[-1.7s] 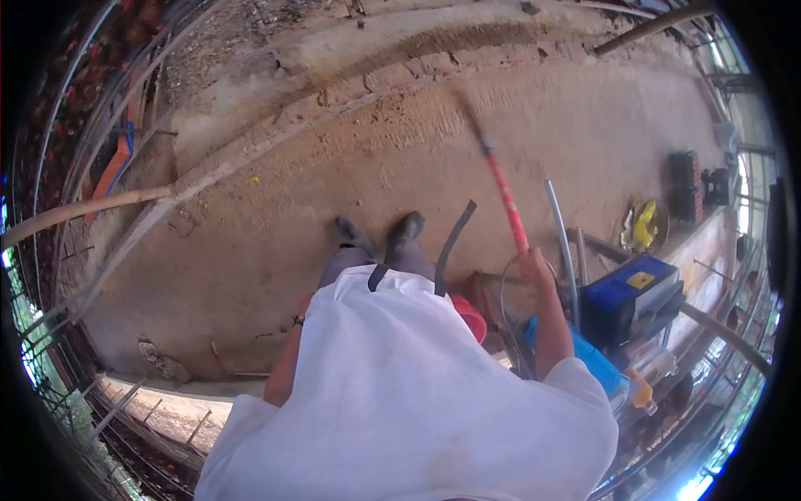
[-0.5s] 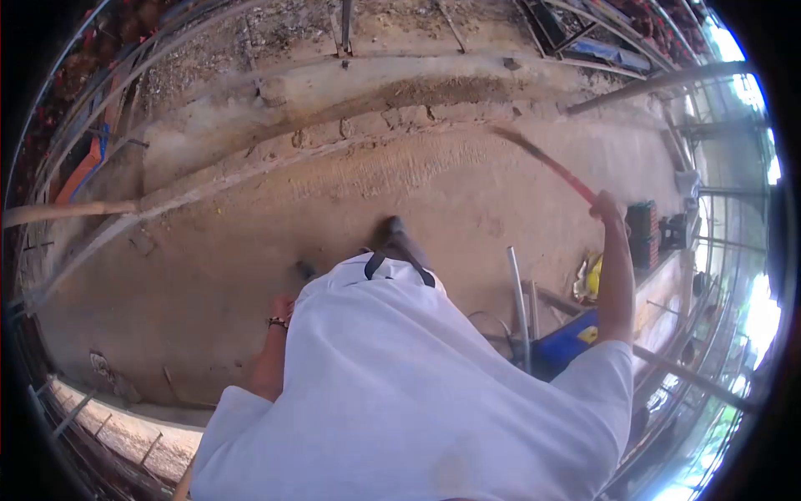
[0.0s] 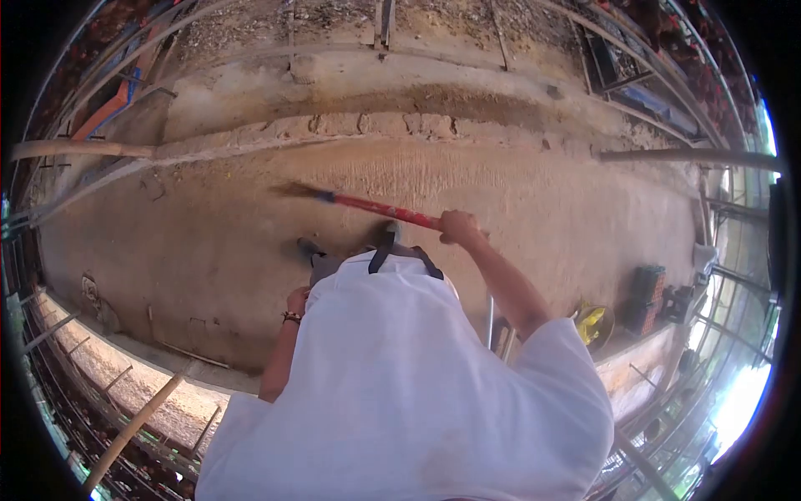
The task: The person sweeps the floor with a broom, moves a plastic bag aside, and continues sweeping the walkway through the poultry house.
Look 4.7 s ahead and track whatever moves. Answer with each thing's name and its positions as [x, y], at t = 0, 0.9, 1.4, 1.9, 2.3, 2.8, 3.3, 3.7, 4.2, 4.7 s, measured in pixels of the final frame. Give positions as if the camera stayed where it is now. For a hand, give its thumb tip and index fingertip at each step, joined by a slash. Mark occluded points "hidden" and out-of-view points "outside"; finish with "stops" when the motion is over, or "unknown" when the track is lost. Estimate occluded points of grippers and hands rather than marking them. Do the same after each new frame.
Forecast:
red-handled stick broom: [373, 207] [391, 213] [429, 225] [407, 226] [354, 249] [489, 240] [248, 251] [404, 264] [221, 264] [247, 270]
left hand: [307, 290]/[307, 288] [291, 299]/[292, 295] [276, 275]/[280, 274] [280, 296]/[281, 292] [276, 286]/[279, 286] [262, 300]/[261, 295] [233, 304]/[235, 302] [244, 302]/[248, 302] [233, 292]/[244, 293] [270, 290]/[271, 297]
right hand: [452, 238]/[451, 227] [432, 258]/[435, 258] [526, 282]/[527, 271] [446, 272]/[449, 274] [481, 276]/[481, 270] [474, 280]/[477, 284] [335, 282]/[337, 272] [416, 328]/[421, 330] [278, 287]/[280, 275] [280, 286]/[282, 294]

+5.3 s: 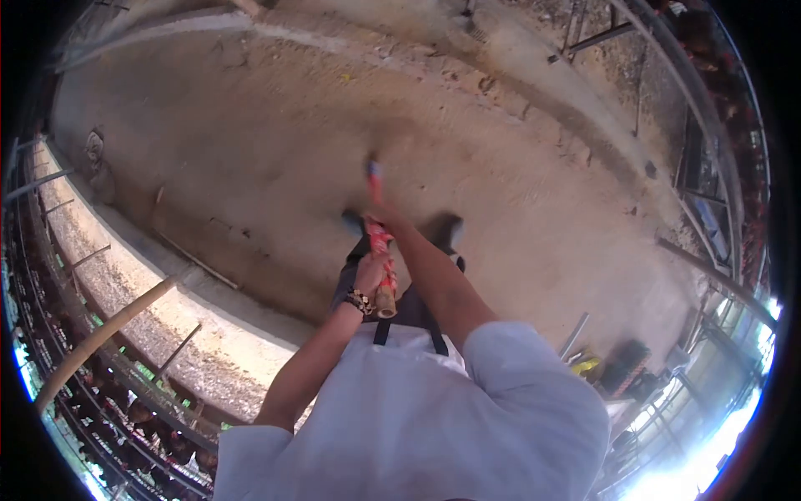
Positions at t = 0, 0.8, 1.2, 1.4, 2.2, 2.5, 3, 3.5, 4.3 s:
red-handled stick broom: [376, 197] [357, 159] [378, 176] [378, 145] [283, 109] [292, 157] [222, 116] [214, 113] [208, 135]
left hand: [389, 251]/[390, 257] [353, 219]/[355, 226] [316, 273]/[328, 280] [356, 210]/[359, 213] [319, 172]/[317, 175] [243, 258]/[255, 259] [217, 188]/[220, 189] [218, 157]/[222, 159] [223, 191]/[226, 193]
right hand: [368, 216]/[371, 218] [352, 200]/[355, 198] [341, 214]/[353, 211] [361, 180]/[367, 178] [287, 146]/[292, 143] [253, 190]/[265, 187] [218, 151]/[223, 145] [223, 139]/[228, 133] [211, 162]/[216, 157]

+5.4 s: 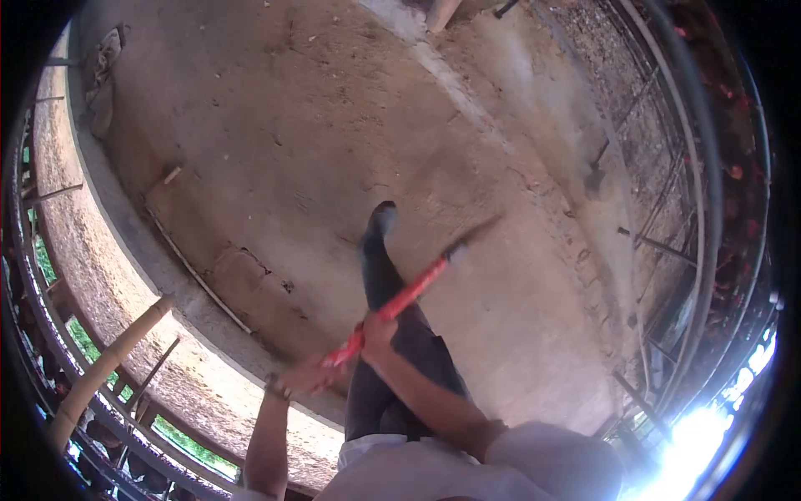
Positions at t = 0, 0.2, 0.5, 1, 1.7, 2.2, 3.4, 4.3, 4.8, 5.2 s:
red-handled stick broom: [411, 292] [333, 162] [360, 205] [254, 125] [223, 132] [217, 183] [188, 129] [233, 89] [185, 41] [249, 25]
left hand: [347, 367]/[342, 368] [357, 288]/[353, 293] [332, 385]/[323, 384] [276, 306]/[272, 305] [167, 296]/[165, 292] [200, 324]/[196, 320] [159, 220]/[158, 219] [114, 199]/[122, 192] [135, 168]/[130, 172] [178, 78]/[173, 83]
right hand: [364, 304]/[366, 309] [327, 221]/[331, 222] [317, 282]/[329, 280] [238, 207]/[253, 196] [167, 202]/[187, 196] [196, 250]/[206, 240] [166, 181]/[173, 181] [151, 144]/[156, 146] [139, 101]/[152, 100] [207, 72]/[218, 75]

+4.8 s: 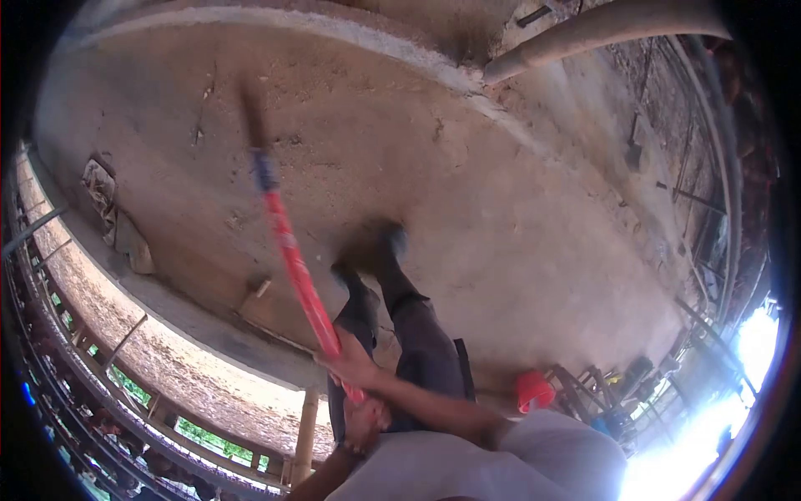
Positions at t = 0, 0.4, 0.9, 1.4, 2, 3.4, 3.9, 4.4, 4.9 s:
red-handled stick broom: [287, 243] [364, 200] [337, 256] [257, 200] [174, 183] [326, 319] [254, 309] [245, 329] [248, 362]
left hand: [377, 404]/[374, 408] [364, 325]/[359, 328] [253, 356]/[272, 363] [235, 378]/[239, 376] [203, 346]/[202, 348] [311, 421]/[307, 419] [295, 419]/[293, 417] [256, 415]/[255, 413] [238, 426]/[235, 424]
right hand: [322, 353]/[326, 338] [349, 270]/[357, 264] [271, 305]/[281, 307] [228, 306]/[241, 299] [171, 289]/[179, 275] [295, 376]/[303, 374] [263, 381]/[269, 373] [239, 379]/[244, 376] [236, 392]/[240, 391]

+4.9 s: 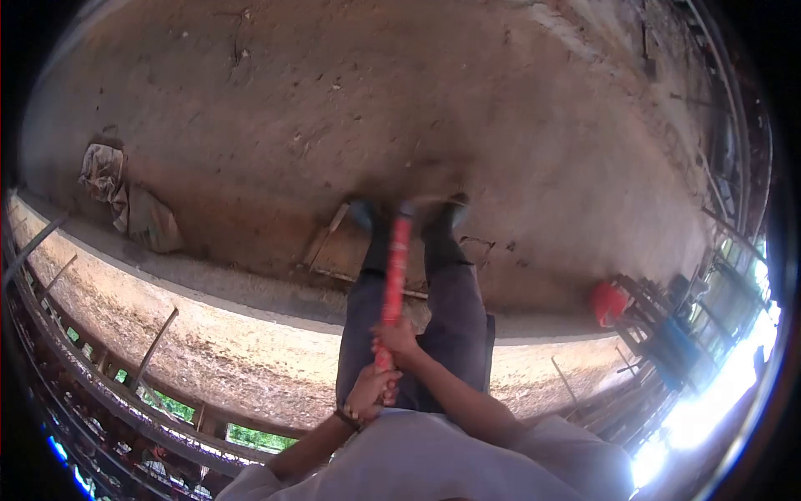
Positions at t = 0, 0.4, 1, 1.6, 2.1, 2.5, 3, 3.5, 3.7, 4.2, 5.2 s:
red-handled stick broom: [397, 263] [454, 269] [399, 234] [295, 177] [288, 147] [515, 105] [264, 9] outside [196, 6] outside outside
left hand: [400, 375]/[393, 374] [410, 403]/[405, 400] [425, 385]/[419, 383] [389, 337]/[385, 336] [388, 256]/[381, 259] [462, 256]/[455, 254] [350, 118]/[343, 124] [280, 6]/[274, 11] [254, 30]/[244, 38] outside unknown
right hand: [374, 326]/[379, 324] [402, 349]/[408, 345] [389, 339]/[397, 328] [331, 289]/[330, 271] [327, 228]/[327, 216] [444, 183]/[450, 186] [271, 79]/[282, 75] [246, 24]/[255, 23] [196, 32]/[207, 36] outside outside

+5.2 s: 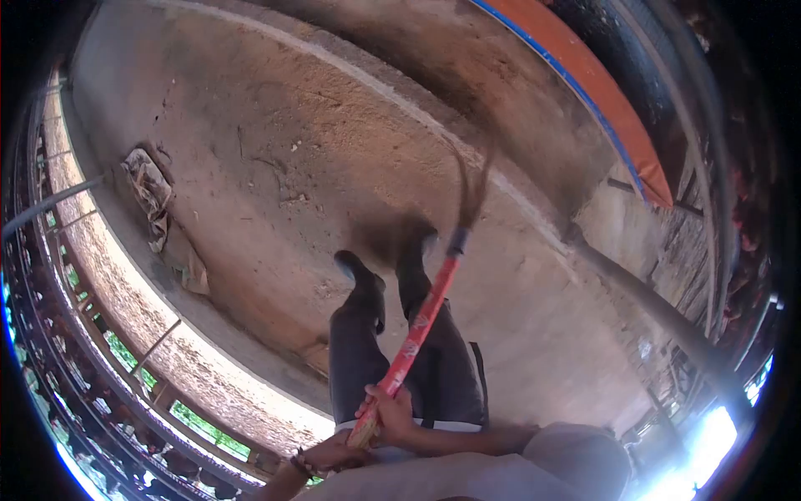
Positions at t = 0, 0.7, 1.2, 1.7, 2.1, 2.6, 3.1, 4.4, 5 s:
red-handled stick broom: [431, 308] [374, 325] [176, 227] [311, 306] [288, 250] [312, 268] [285, 252] [228, 78] [320, 114]
left hand: [375, 446]/[371, 435] [272, 414]/[275, 405] [257, 326]/[252, 333] [263, 414]/[261, 397] [316, 352]/[307, 345] [261, 347]/[262, 335] [215, 353]/[224, 345] [376, 274]/[384, 260] [516, 354]/[519, 348]
right hand: [366, 382]/[373, 385] [290, 365]/[294, 368] [197, 287]/[200, 278] [297, 322]/[303, 325] [286, 268]/[290, 269] [301, 278]/[306, 278] [273, 275]/[276, 274] [251, 83]/[250, 81] [346, 121]/[336, 113]

